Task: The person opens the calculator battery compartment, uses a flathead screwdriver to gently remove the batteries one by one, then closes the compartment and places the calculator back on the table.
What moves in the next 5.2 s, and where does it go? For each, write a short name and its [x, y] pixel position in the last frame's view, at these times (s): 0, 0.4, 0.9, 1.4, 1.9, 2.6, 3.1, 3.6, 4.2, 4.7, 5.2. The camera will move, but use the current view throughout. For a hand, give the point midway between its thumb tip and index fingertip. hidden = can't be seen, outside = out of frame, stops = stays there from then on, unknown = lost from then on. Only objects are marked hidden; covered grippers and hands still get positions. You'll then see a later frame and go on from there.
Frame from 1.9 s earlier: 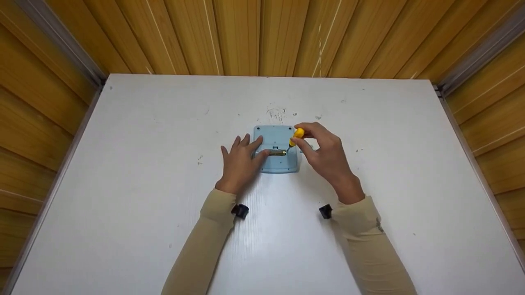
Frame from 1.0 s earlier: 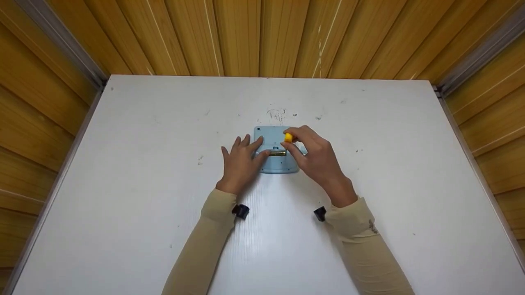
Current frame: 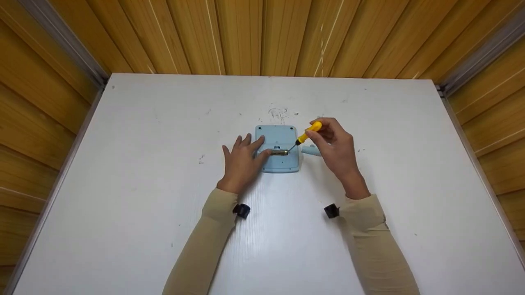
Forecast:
yellow-handled screwdriver: [304, 137] [310, 134] [315, 135] [306, 136] [313, 132] [347, 124] [354, 127] [353, 127] [352, 130] [348, 135] [343, 140]
right hand: [314, 130] [322, 127] [327, 127] [313, 131] [324, 126] [358, 119] [362, 122] [362, 123] [361, 130] [357, 140] [352, 147]

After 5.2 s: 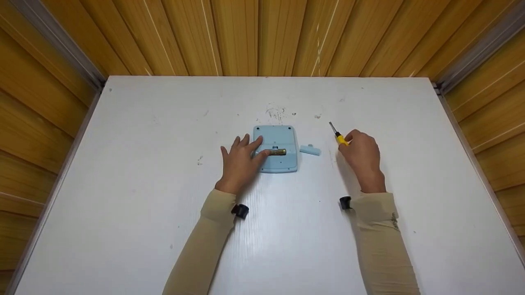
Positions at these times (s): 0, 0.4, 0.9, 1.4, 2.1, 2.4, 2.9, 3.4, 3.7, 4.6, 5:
right hand: [350, 146] [349, 148] [342, 139] [298, 149] [283, 156] [280, 156] [280, 156] [283, 155] stops

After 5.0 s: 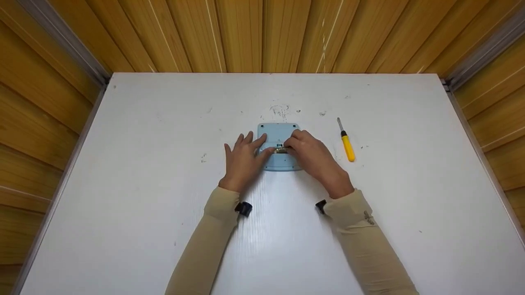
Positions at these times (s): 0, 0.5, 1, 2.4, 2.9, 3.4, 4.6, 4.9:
black and gold battery: [282, 150] [301, 136] [314, 132] stops
right hand: [291, 152] [308, 140] [320, 136] [324, 134] [325, 133] [326, 131] [318, 146] [319, 147]

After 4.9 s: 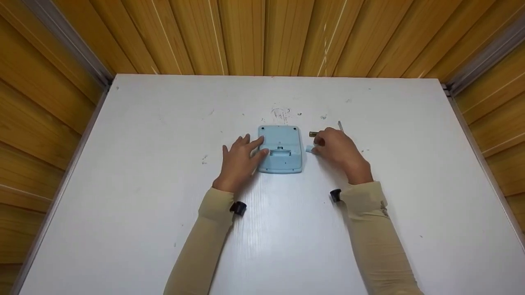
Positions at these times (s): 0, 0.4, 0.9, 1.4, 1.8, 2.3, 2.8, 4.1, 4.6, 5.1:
light blue battery cover: [311, 149] [310, 149] [311, 147] [303, 143] [288, 147] [279, 151] stops
right hand: [319, 150] [319, 149] [318, 143] [310, 139] [295, 144] [285, 151] stops

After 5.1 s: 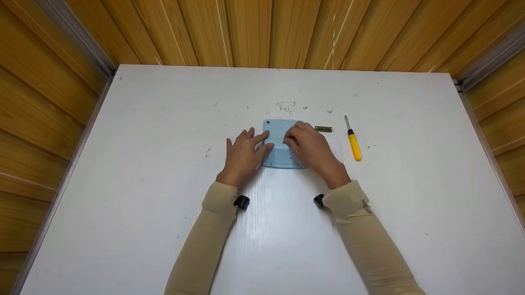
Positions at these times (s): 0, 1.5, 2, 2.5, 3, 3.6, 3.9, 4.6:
light blue calculator: [284, 144] [285, 144] [284, 144] [285, 145] [293, 140] [287, 126] stops
light blue battery cover: [283, 147] [284, 148] [284, 148] [285, 147] [292, 133] hidden hidden hidden
right hand: [289, 143] [309, 150] [307, 151] [309, 150] [316, 138] [312, 128] [311, 124] [308, 121]

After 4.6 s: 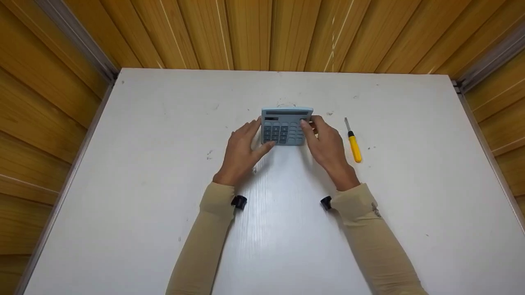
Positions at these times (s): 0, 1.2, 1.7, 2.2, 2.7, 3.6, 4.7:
light blue calculator: [285, 128] [283, 135] [282, 139] [281, 141] stops
left hand: [271, 132] [270, 139] [269, 142] stops
right hand: [308, 123] [303, 132] [302, 136] [299, 139] [299, 142] [299, 144] [299, 140]

